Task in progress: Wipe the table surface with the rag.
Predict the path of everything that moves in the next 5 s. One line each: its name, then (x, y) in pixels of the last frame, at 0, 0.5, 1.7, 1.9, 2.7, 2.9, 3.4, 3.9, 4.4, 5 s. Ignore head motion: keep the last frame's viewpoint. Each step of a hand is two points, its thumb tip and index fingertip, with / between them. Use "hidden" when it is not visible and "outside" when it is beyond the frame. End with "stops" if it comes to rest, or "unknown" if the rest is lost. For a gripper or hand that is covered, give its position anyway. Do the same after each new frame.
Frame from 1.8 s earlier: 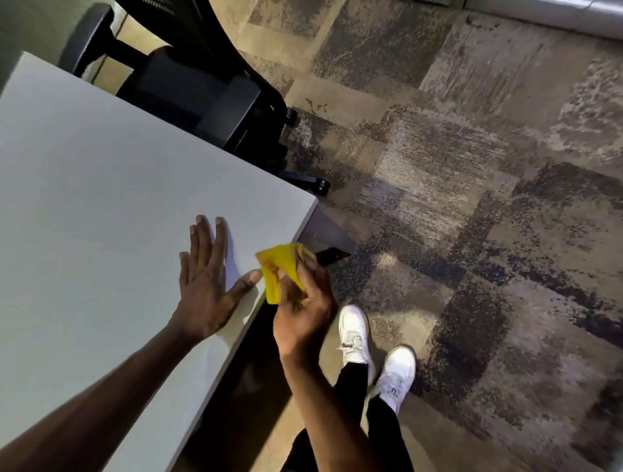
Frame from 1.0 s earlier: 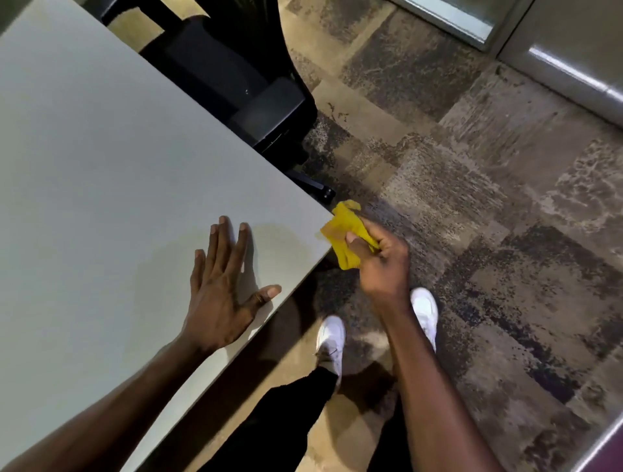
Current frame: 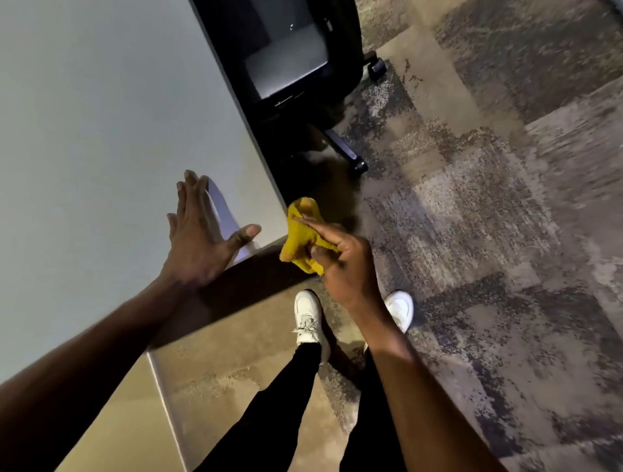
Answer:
yellow rag: (304, 236) (297, 218) (268, 157) (246, 111) (241, 115) (241, 115) (289, 222) (282, 238) (246, 255) (132, 322)
left hand: (257, 222)/(200, 174) (259, 221)/(202, 173) (253, 216)/(199, 174) (254, 215)/(197, 172) (250, 215)/(196, 174) (251, 218)/(196, 174) (251, 220)/(198, 175) (208, 217)/(195, 181) (150, 263)/(132, 207) (159, 265)/(136, 207)
right hand: (318, 249)/(305, 216) (314, 231)/(289, 200) (283, 164)/(264, 133) (255, 120)/(238, 97) (250, 120)/(226, 95) (248, 122)/(232, 103) (302, 231)/(283, 202) (273, 260)/(264, 236) (234, 272)/(235, 242) (126, 329)/(144, 312)

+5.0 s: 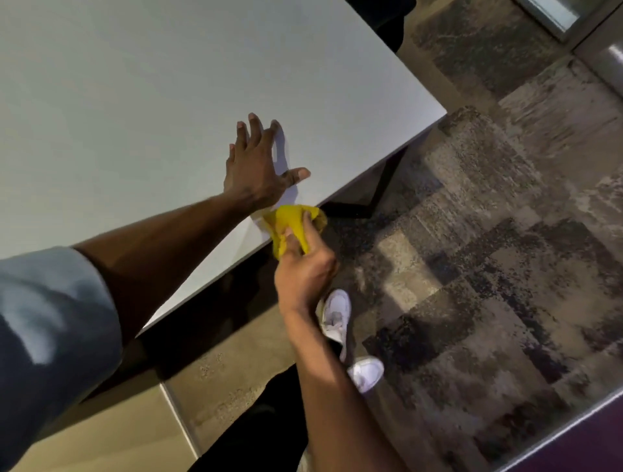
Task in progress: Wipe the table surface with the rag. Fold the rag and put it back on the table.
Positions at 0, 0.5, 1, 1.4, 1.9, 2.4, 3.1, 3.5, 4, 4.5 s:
yellow rag: (293, 227) (329, 197) (303, 213) (341, 186) (359, 156) (306, 195) (178, 230) (30, 261) outside outside
left hand: (310, 169)/(271, 121) (307, 168)/(270, 119) (268, 167)/(257, 128) (231, 220)/(217, 151) (236, 221)/(215, 146) (244, 221)/(215, 146) (159, 227)/(161, 247) (26, 255)/(15, 247) outside outside
right hand: (289, 234)/(305, 215) (327, 204)/(338, 186) (302, 223)/(316, 204) (327, 202)/(337, 176) (347, 176)/(354, 150) (295, 222)/(283, 191) (184, 232)/(181, 212) (23, 269)/(38, 199) outside outside

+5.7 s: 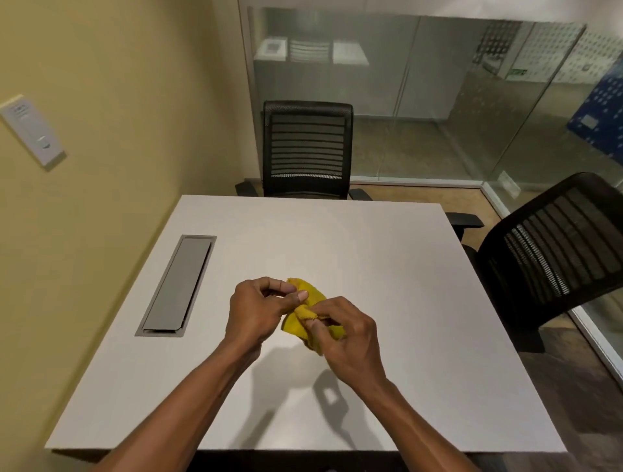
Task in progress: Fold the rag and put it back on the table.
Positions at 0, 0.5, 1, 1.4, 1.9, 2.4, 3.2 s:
yellow rag: (309, 315) (323, 310) (274, 313) (228, 307) (223, 292) (227, 290) (233, 295)
left hand: (306, 296)/(293, 294) (287, 310)/(281, 290) (230, 311)/(231, 305) (186, 295)/(193, 294) (200, 275)/(202, 274) (218, 280)/(217, 262) (221, 317)/(221, 275)
right hand: (314, 318)/(311, 315) (352, 275)/(351, 274) (308, 280)/(308, 279) (269, 289)/(269, 281) (258, 282)/(250, 278) (242, 286)/(247, 271) (246, 306)/(254, 283)

